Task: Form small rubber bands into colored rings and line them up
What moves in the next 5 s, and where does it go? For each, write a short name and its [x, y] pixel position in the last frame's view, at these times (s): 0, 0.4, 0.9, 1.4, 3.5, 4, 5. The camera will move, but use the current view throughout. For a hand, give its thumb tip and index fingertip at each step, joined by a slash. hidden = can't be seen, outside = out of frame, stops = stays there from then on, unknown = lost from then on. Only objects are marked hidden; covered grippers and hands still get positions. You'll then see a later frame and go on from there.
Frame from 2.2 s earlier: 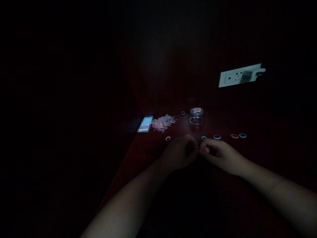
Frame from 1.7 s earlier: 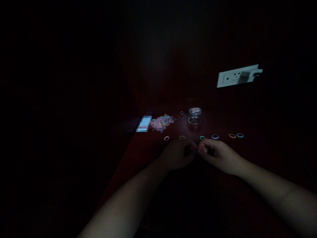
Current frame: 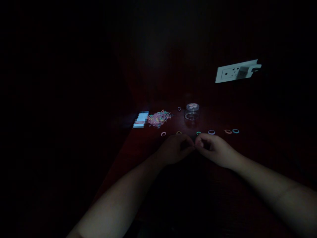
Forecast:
left hand: [194, 149]/[193, 147] [193, 148]/[192, 147] [192, 148]/[191, 147] [195, 152]/[193, 151] [164, 148]/[167, 148] [158, 148]/[162, 148] [164, 151]/[164, 150]
right hand: [195, 147]/[197, 149] [195, 149]/[197, 149] [195, 151]/[198, 151] [196, 151]/[200, 152] [192, 154]/[199, 159] stops

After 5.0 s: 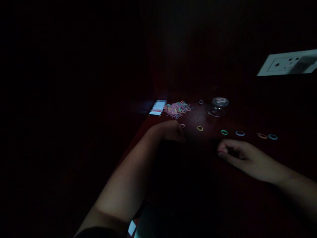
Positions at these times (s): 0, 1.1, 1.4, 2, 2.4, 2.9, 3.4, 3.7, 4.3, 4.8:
left hand: [182, 143]/[182, 142] [177, 149]/[176, 149] [175, 126]/[174, 125] [174, 118]/[173, 120] [173, 118]/[172, 119] [176, 115]/[174, 117] [212, 139]/[212, 139] [213, 141]/[214, 142] [215, 145]/[216, 143] [214, 144]/[217, 143]
right hand: [217, 152]/[223, 158] [217, 153]/[223, 158] [218, 153]/[222, 159] [218, 154]/[222, 158] [218, 154]/[222, 158] [219, 154]/[224, 158] [222, 146]/[219, 141] [224, 143]/[223, 145] stops

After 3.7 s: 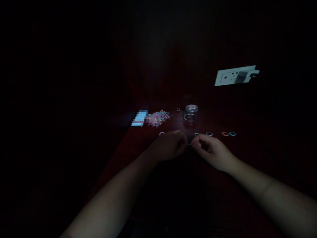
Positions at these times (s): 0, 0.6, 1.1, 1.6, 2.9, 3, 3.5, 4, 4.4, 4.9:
left hand: [184, 145]/[186, 146] [186, 149]/[187, 146] [186, 148]/[188, 146] [187, 149]/[188, 148] [187, 150]/[189, 150] [187, 150]/[189, 149] [189, 151]/[189, 150] [187, 153]/[189, 150] [188, 150]/[189, 150] [189, 149]/[187, 149]
right hand: [192, 146]/[193, 148] [193, 146]/[194, 148] [193, 147]/[194, 150] [192, 149]/[193, 150] [192, 149]/[194, 152] stops

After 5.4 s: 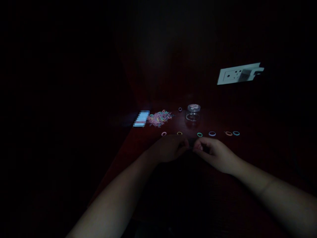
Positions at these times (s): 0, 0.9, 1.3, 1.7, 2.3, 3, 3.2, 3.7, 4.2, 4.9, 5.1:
left hand: [187, 148]/[188, 148] [179, 155]/[182, 156] [180, 156]/[184, 157] [182, 156]/[185, 158] [180, 156]/[182, 153] [182, 154]/[182, 151] [180, 153]/[181, 151] [180, 153]/[184, 153] [160, 132]/[158, 134] [156, 131]/[160, 126] [157, 131]/[160, 126]
right hand: [194, 150]/[197, 153] [195, 150]/[196, 152] [194, 152]/[194, 155] [195, 158]/[186, 154] [195, 160]/[188, 158] [195, 160]/[188, 158] [195, 160]/[188, 159] [196, 162]/[188, 160] [196, 163]/[187, 158] [196, 161]/[195, 163] [196, 162]/[197, 164]

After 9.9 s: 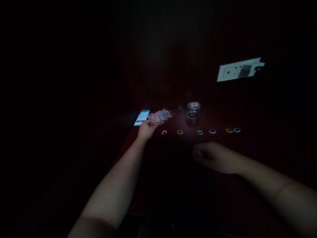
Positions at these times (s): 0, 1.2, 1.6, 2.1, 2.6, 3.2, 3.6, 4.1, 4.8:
small thin rubber band: hidden [182, 133] [193, 144] stops
left hand: [158, 125]/[157, 125] [181, 136]/[181, 135] [192, 146]/[193, 144] [195, 146]/[196, 144] [195, 146]/[195, 144] [192, 146]/[190, 144] [190, 146]/[187, 145] [193, 149]/[192, 143] [190, 146]/[191, 146]
right hand: [197, 159]/[197, 161] [195, 153]/[192, 147] [195, 147]/[196, 149] [195, 147]/[195, 149] [195, 146]/[196, 149] [196, 144]/[198, 149] [196, 145]/[199, 149] [196, 145]/[199, 150] [195, 147]/[197, 150]

